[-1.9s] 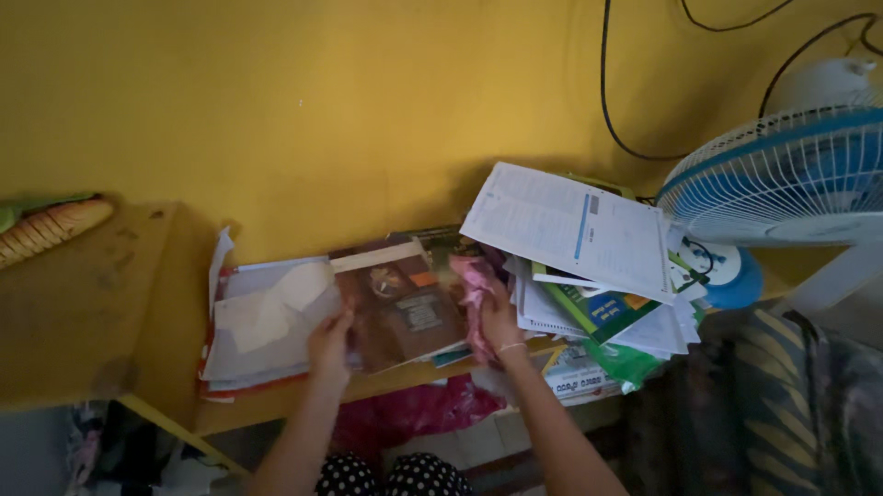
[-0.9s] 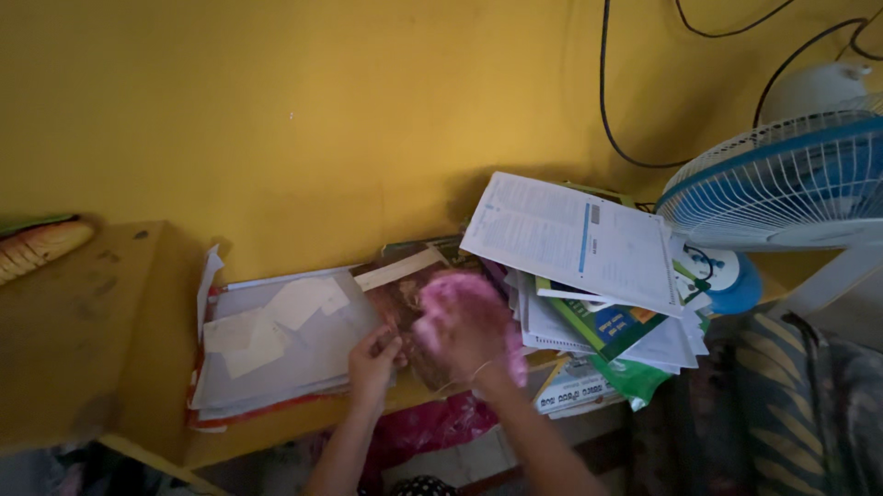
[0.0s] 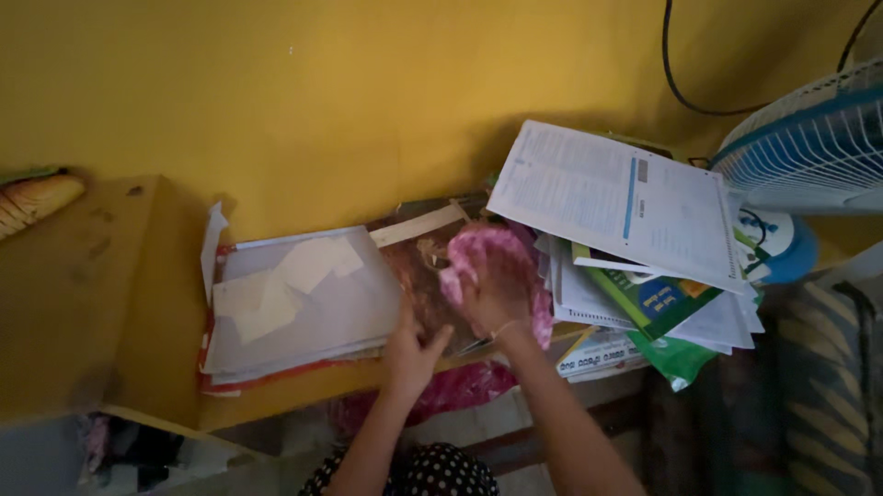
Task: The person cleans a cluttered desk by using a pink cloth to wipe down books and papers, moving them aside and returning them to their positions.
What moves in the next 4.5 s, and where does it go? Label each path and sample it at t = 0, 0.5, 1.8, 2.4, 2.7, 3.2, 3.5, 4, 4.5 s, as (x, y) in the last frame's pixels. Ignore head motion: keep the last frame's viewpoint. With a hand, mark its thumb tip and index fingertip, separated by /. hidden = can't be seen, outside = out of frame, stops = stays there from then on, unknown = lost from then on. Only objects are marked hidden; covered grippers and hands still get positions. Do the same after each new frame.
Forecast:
pink patterned cloth: (497, 271) (464, 247) (484, 231) (441, 278) (417, 237) (485, 221) (479, 249) (466, 249) (425, 242)
brown book with bird cover: (439, 276) (450, 293) (453, 287) (469, 271) (461, 279) (452, 282) (452, 286) (447, 282) (460, 269)
left hand: (447, 326)/(409, 283) (448, 342)/(405, 295) (439, 321)/(421, 292) (445, 322)/(437, 310) (436, 317)/(419, 286) (432, 317)/(416, 286) (431, 313)/(419, 292) (431, 310)/(424, 299) (425, 308)/(422, 293)
right hand: (461, 273)/(476, 241) (428, 262)/(425, 237) (457, 235)/(479, 206) (415, 299)/(406, 272) (388, 254)/(387, 226) (435, 228)/(445, 195) (442, 262)/(451, 232) (435, 264)/(432, 238) (399, 261)/(399, 226)

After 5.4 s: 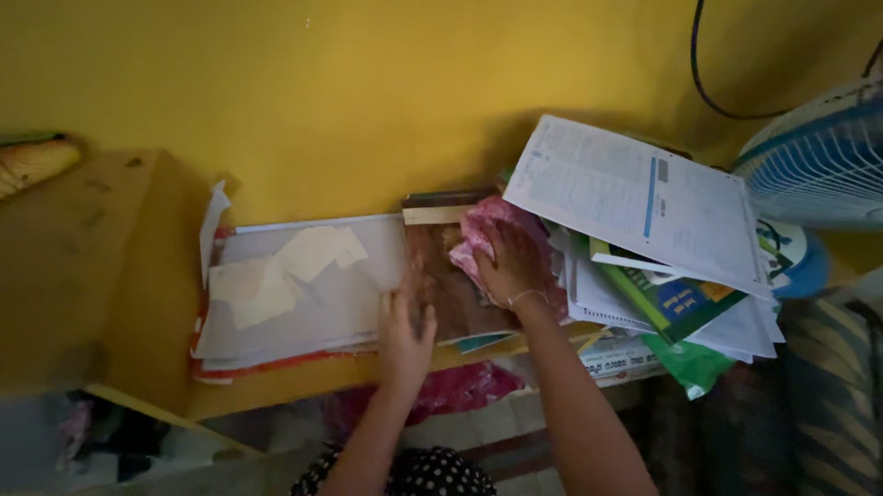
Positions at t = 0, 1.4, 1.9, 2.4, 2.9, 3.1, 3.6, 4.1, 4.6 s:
pink patterned cloth: (499, 245) (474, 242) (449, 268) (409, 273) (489, 227) (448, 261) (504, 252) (401, 266) (487, 245)
brown book with bird cover: (459, 273) (392, 291) (388, 298) (398, 318) (416, 288) (398, 293) (416, 290) (389, 314) (425, 287)
left hand: (432, 310)/(411, 276) (346, 343)/(337, 321) (380, 342)/(383, 327) (381, 338)/(381, 320) (374, 337)/(386, 331) (374, 334)/(385, 334) (370, 339)/(382, 331) (377, 337)/(385, 329) (374, 334)/(381, 323)
right hand: (477, 253)/(486, 224) (486, 257)/(481, 240) (412, 280)/(412, 248) (372, 302)/(387, 261) (457, 239)/(469, 212) (405, 282)/(418, 260) (478, 269)/(487, 238) (367, 289)/(365, 252) (446, 242)/(466, 210)

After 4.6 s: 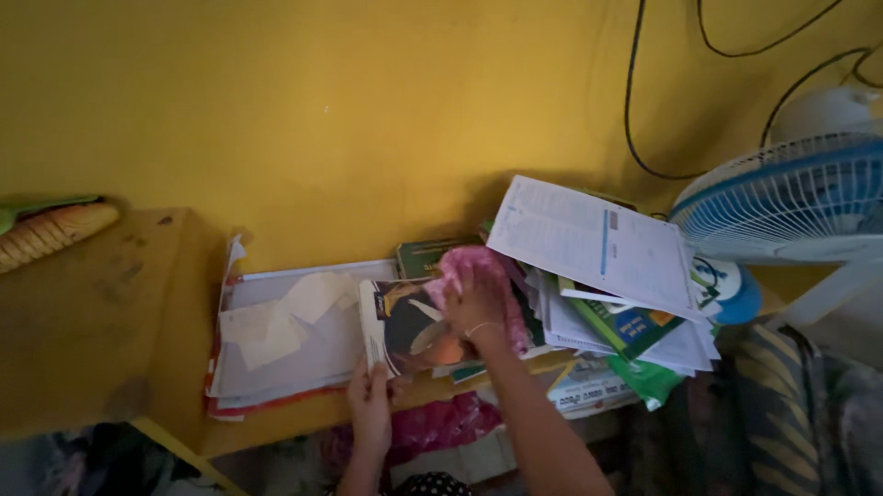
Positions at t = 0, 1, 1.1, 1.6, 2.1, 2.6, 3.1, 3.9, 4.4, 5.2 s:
pink patterned cloth: (477, 287) (470, 329) (477, 322) (465, 316) (426, 273) (481, 304) (486, 308) (480, 302) (491, 314) (493, 309)
brown book with bird cover: (425, 324) (403, 306) (399, 305) (442, 346) (439, 348) (442, 339) (391, 254) (634, 254) (626, 246) (626, 246)
left hand: (381, 366)/(386, 356) (410, 326)/(393, 322) (406, 326)/(400, 325) (412, 333)/(394, 303) (409, 336)/(388, 310) (410, 335)/(389, 308) (344, 273)/(331, 249) (573, 252)/(559, 224) (318, 350)/(305, 335) (261, 326)/(202, 296)
right hand: (443, 284)/(458, 257) (449, 342)/(449, 314) (452, 332)/(451, 307) (434, 337)/(429, 307) (399, 275)/(405, 252) (450, 312)/(465, 286) (462, 316)/(478, 292) (471, 319)/(486, 295) (464, 317)/(476, 290) (465, 315)/(479, 288)

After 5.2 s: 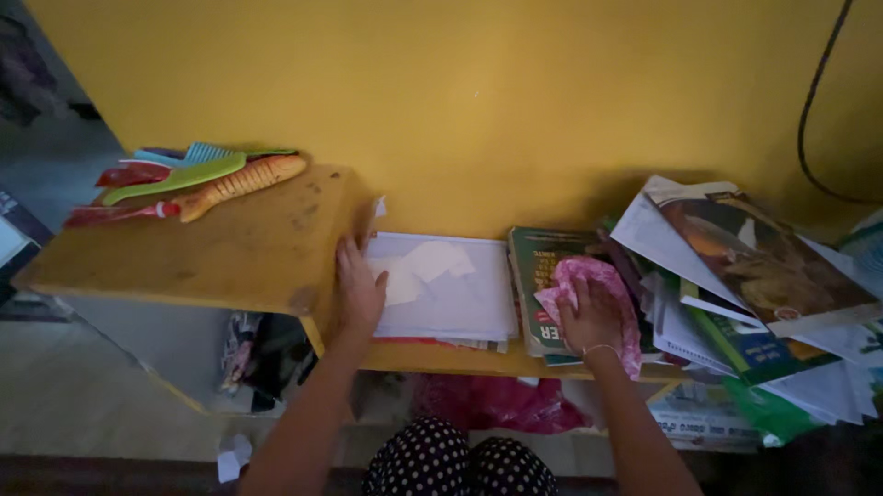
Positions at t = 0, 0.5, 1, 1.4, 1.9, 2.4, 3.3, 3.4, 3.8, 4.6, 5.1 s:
small white paper slips: (421, 270) (421, 265) (424, 275) (427, 277) (468, 276) (475, 283) (476, 278) (475, 277) (458, 243) (459, 291) (475, 270)
left hand: (384, 272)/(346, 238) (426, 289)/(428, 268) (409, 287)/(384, 241) (410, 257)/(409, 252) (454, 266)/(442, 258) (468, 276)/(442, 236) (466, 270)/(433, 233) (467, 269)/(440, 237) (451, 227)/(444, 222) (443, 293)/(428, 267) (469, 264)/(458, 239)

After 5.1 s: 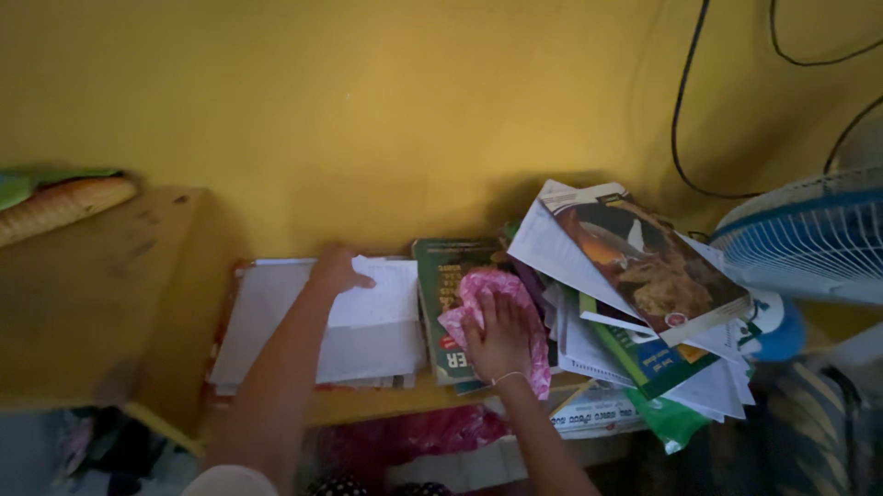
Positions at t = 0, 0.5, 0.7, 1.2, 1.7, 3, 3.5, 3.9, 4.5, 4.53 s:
pink patterned cloth: (494, 314) (496, 315) (497, 313) (499, 315) (461, 292) (508, 300) (456, 310) stops
small white paper slips: (377, 291) (380, 290) (378, 290) (357, 277) (425, 316) (441, 315) hidden hidden hidden hidden
left hand: (369, 284)/(356, 256) (374, 285)/(356, 262) (374, 281)/(359, 259) (322, 268)/(332, 268) (416, 332)/(417, 327) (413, 315)/(417, 308) (417, 330)/(422, 315) (422, 330)/(420, 319) (423, 331)/(424, 313) (424, 330)/(424, 312)
right hand: (466, 321)/(485, 293) (466, 323)/(485, 294) (468, 321)/(485, 291) (478, 327)/(481, 300) (466, 325)/(462, 292) (519, 302)/(520, 290) (431, 306)/(433, 287) stops

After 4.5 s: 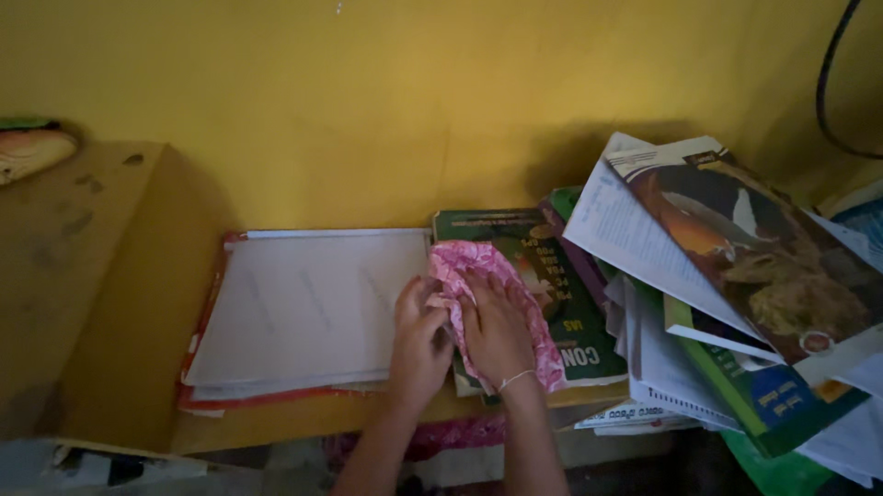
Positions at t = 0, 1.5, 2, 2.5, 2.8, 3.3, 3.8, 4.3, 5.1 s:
pink patterned cloth: (490, 302) (515, 309) (536, 272) (522, 296) (483, 275) (510, 295) (517, 294) (511, 292) (509, 284)
small white paper slips: hidden (494, 374) (508, 362) (425, 302) (423, 318) (366, 316) (4, 283) outside outside
left hand: (449, 331)/(450, 309) (468, 350)/(474, 339) (479, 376)/(488, 357) (429, 319)/(415, 307) (423, 329)/(419, 304) (351, 321)/(352, 301) (79, 272)/(26, 227) (304, 350)/(269, 300) (303, 372)/(290, 367)
right hand: (465, 301)/(465, 273) (476, 325)/(469, 295) (533, 303)/(539, 284) (525, 315)/(522, 297) (490, 312)/(498, 269) (506, 330)/(521, 294) (510, 323)/(526, 287) (536, 286)/(513, 277) (524, 309)/(527, 276)

